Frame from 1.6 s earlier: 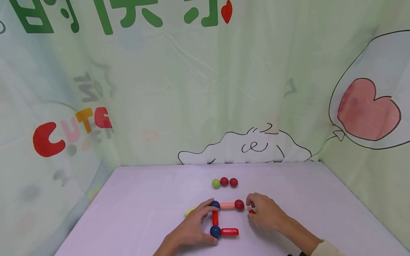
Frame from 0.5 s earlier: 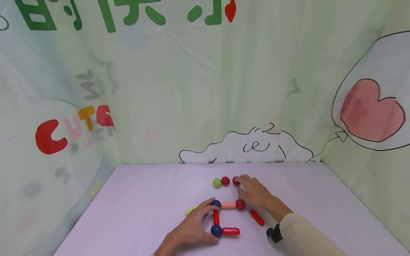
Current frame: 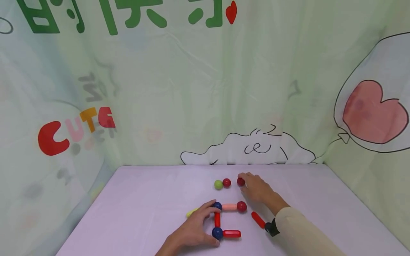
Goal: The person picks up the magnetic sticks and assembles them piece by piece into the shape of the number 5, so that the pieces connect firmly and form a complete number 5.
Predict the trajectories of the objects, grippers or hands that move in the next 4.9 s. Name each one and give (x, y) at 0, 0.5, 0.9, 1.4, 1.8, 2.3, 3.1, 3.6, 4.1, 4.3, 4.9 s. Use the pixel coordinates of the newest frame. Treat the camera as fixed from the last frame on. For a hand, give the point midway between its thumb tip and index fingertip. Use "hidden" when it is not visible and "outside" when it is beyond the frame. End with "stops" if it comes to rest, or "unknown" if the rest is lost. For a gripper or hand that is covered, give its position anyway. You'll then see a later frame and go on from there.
red magnetic ball: (241, 182) (246, 185) (248, 186) (251, 192) (247, 200) (247, 210) (245, 223) (245, 228) stops
right hand: (249, 185) (251, 188) (254, 188) (256, 195) (252, 202) (252, 212) (251, 225) (252, 229) (248, 235) (248, 235) (250, 229)

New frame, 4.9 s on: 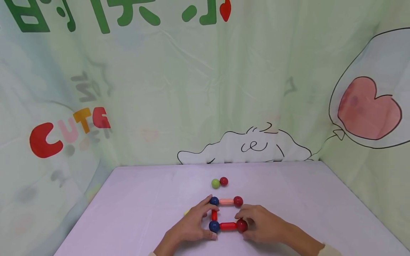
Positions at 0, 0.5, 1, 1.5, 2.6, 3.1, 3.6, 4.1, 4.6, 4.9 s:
red magnetic stick: (255, 218) (255, 218) (255, 217) (251, 223) (246, 241) stops
left hand: (229, 223) (229, 222) (229, 221) (229, 220) (229, 219) (228, 219) (228, 215) (214, 201) (204, 204) (207, 202)
right hand: (247, 228) (258, 213) (261, 217) (256, 219) (249, 227) (249, 225) (251, 221) (253, 214) (248, 203) (245, 205)

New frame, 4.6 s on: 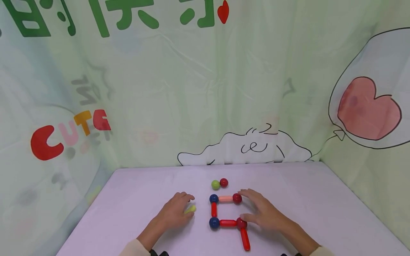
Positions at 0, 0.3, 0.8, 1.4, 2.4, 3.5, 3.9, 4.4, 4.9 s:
red magnetic ball: (224, 183) (224, 183) (224, 183) (224, 183) (226, 185) (233, 230) (237, 249) (243, 254) (247, 253)
left hand: (204, 205) (207, 203) (219, 191) (231, 181) (238, 184) (245, 232) (251, 250) (260, 254) (261, 253)

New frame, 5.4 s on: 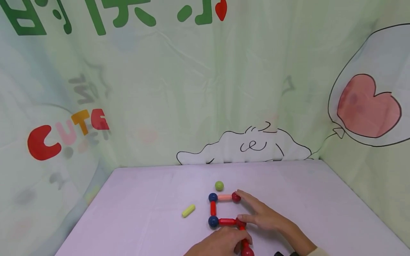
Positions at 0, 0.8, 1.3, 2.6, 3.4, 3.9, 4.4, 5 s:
yellow magnetic stick: (188, 211) (188, 211) hidden (187, 209) (199, 212) (213, 224) (223, 244) (228, 251)
left hand: (260, 252) (258, 252) (215, 214) (197, 210) (211, 213) (224, 226) (234, 247) (240, 252)

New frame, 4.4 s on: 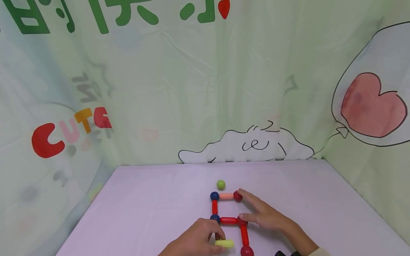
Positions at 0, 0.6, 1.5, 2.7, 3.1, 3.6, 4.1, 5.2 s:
yellow magnetic stick: (224, 243) (229, 250) (231, 252) hidden hidden hidden hidden hidden
green magnetic ball: (221, 185) (221, 185) (221, 185) (221, 185) (221, 185) (220, 186) (219, 185) (209, 190)
left hand: (235, 246) (241, 251) (243, 254) (233, 200) (234, 185) (231, 185) (230, 185) (223, 189)

